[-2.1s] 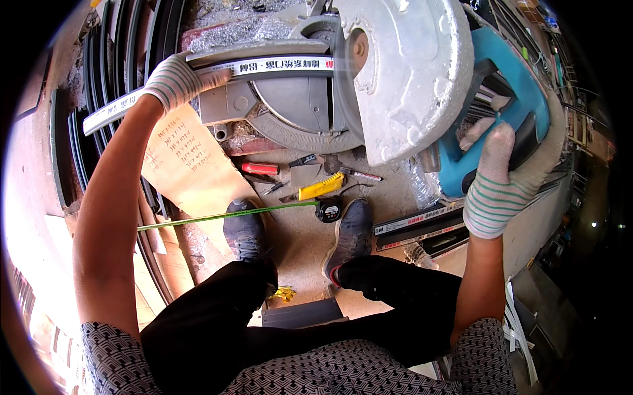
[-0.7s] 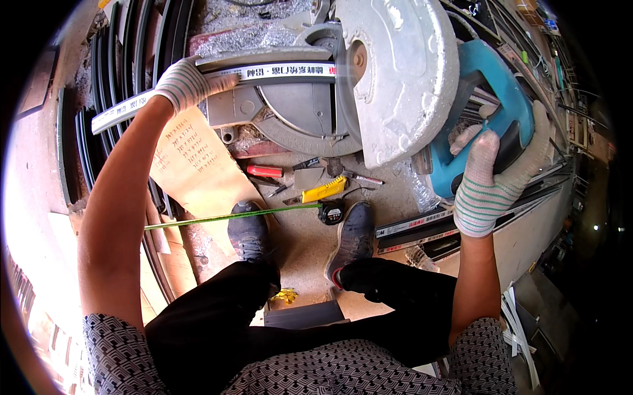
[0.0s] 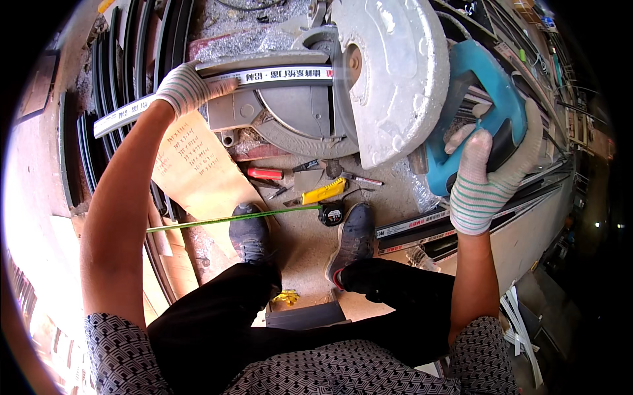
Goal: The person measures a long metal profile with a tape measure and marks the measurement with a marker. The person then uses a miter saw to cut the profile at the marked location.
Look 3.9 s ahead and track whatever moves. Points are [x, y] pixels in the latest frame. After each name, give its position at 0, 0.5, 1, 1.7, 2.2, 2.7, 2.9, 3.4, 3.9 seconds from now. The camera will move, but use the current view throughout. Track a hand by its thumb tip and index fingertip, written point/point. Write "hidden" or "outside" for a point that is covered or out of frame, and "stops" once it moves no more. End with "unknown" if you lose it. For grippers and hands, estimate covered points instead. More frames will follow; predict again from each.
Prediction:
miter saw head with teal handle: [422, 95] [422, 95] [421, 92] [416, 94] [415, 96] [412, 96] [412, 98] [409, 100] [402, 101]
right hand: [480, 127]/[522, 99] [484, 131]/[522, 103] [479, 130]/[517, 104] [469, 139]/[516, 113] [466, 141]/[513, 116] [461, 143]/[511, 118] [461, 144]/[509, 121] [451, 151]/[504, 129] [434, 158]/[486, 144]

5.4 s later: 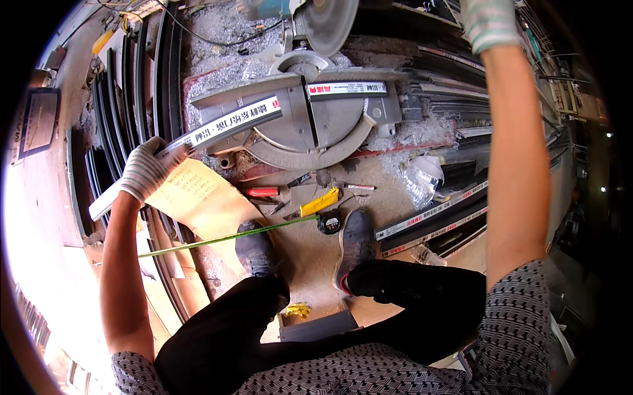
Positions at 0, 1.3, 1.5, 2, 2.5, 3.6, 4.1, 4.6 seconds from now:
long black metal profiles with white printed film: [180, 146] [180, 168] [188, 173] [189, 191] [226, 275] [83, 215] [107, 122] [93, 188]
miter saw head with teal handle: [321, 15] outside stops
short black metal profile offcut: [346, 89] [404, 122] [457, 78] hidden hidden hidden hidden hidden
left hand: [193, 149]/[178, 151] [192, 179]/[166, 170] [201, 190]/[175, 174] [214, 215]/[172, 188] [264, 265]/[201, 233] unknown
right hand: outside [408, 148]/[410, 145] [443, 91]/[440, 97] [453, 129]/[450, 133] [461, 262]/[473, 219] [332, 294]/[331, 259] [349, 243]/[346, 203] [339, 283]/[336, 235]

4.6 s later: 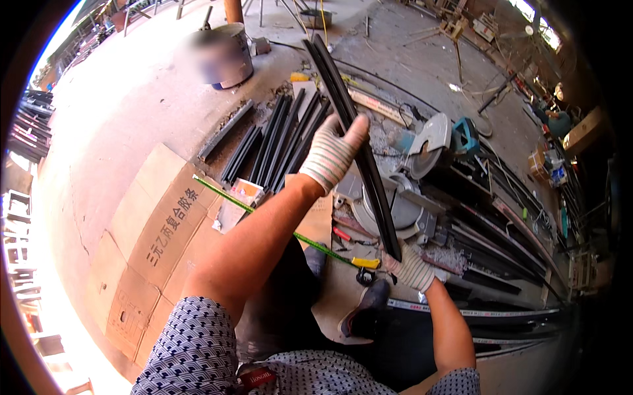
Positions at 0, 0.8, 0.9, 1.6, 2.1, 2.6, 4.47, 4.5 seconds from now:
long black metal profiles with white printed film: [360, 146] [296, 152] [296, 154] [293, 159] [300, 144] [292, 140] [279, 153] [279, 152]
black tape measure with green blade: [366, 276] [365, 273] [365, 275] [369, 283] [409, 273] [410, 280] [430, 282] [430, 282]
left hand: [366, 118]/[364, 125] [276, 102]/[285, 114] [271, 102]/[281, 113] [261, 98]/[282, 113] [277, 100]/[300, 114] [268, 100]/[294, 115] [232, 91]/[265, 104] [231, 91]/[264, 103]
right hand: [383, 259]/[385, 246] [363, 276]/[373, 269] [360, 284]/[372, 271] [358, 285]/[364, 275] [403, 270]/[401, 262] [402, 280]/[399, 271] [423, 281]/[422, 271] [423, 281]/[422, 271]

